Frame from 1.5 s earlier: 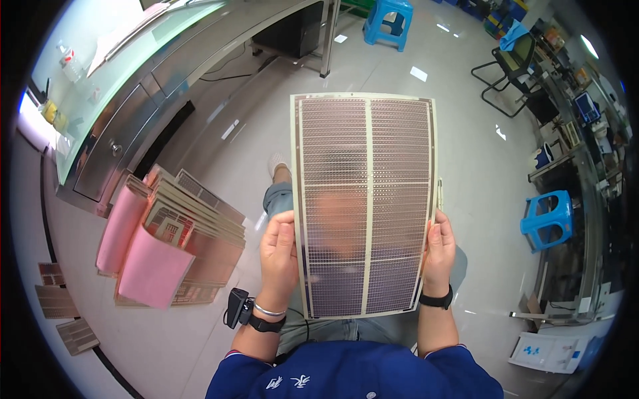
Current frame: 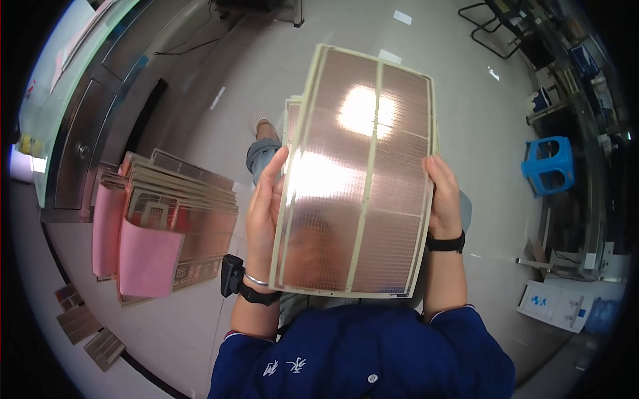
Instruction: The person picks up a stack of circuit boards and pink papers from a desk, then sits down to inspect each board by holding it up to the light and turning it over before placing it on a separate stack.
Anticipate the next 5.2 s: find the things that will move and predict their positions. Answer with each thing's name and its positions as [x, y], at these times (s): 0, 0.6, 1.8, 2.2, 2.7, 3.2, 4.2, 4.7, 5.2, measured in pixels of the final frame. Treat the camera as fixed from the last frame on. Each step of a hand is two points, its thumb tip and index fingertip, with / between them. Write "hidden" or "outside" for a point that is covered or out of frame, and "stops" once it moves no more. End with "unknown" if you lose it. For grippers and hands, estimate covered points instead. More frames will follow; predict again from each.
copper circuit board with six panels: [365, 172] [349, 140] [327, 154] [327, 158] [322, 192] [346, 200] [348, 187] [245, 228] [231, 229]
left hand: [265, 177]/[283, 153] [242, 200]/[249, 180] [203, 208]/[216, 192] [218, 205]/[237, 185] [247, 212]/[244, 199] [243, 211]/[237, 186] [211, 204]/[213, 182] [244, 262]/[247, 251] [232, 269]/[234, 267]
right hand: [431, 160]/[417, 155] [481, 169]/[471, 152] [459, 173]/[445, 161] [457, 167]/[448, 156] [472, 165]/[468, 155] [468, 161]/[470, 153] [448, 159]/[441, 138] [303, 227]/[297, 203] [356, 193]/[345, 174]

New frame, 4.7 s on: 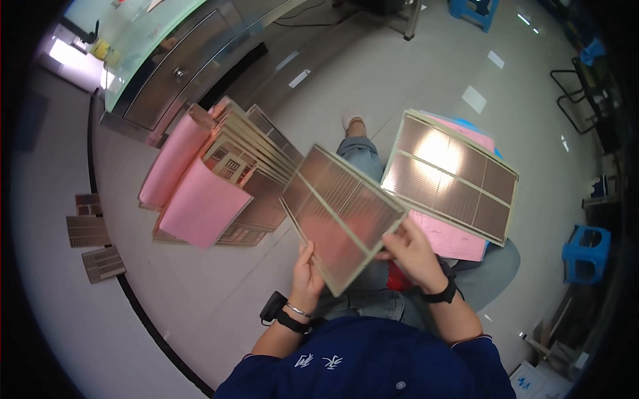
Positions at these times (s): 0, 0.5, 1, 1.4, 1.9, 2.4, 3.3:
copper circuit board with six panels: [337, 213] [294, 207] [273, 202] stops
copper circuit board with six panels: [453, 178] [453, 178] [453, 178] [461, 175] [475, 179] [433, 165] [481, 173]
left hand: [304, 243]/[311, 234] [277, 244]/[279, 243] [295, 195]/[300, 186] [383, 182]/[381, 166] [372, 191]/[376, 167] [373, 198]/[378, 177] [363, 203]/[392, 190]
right hand: [391, 232]/[389, 208] [448, 219]/[441, 198] [503, 221]/[509, 206] [493, 227]/[503, 212] [510, 228]/[522, 216] [489, 231]/[481, 218] [481, 227]/[478, 207]

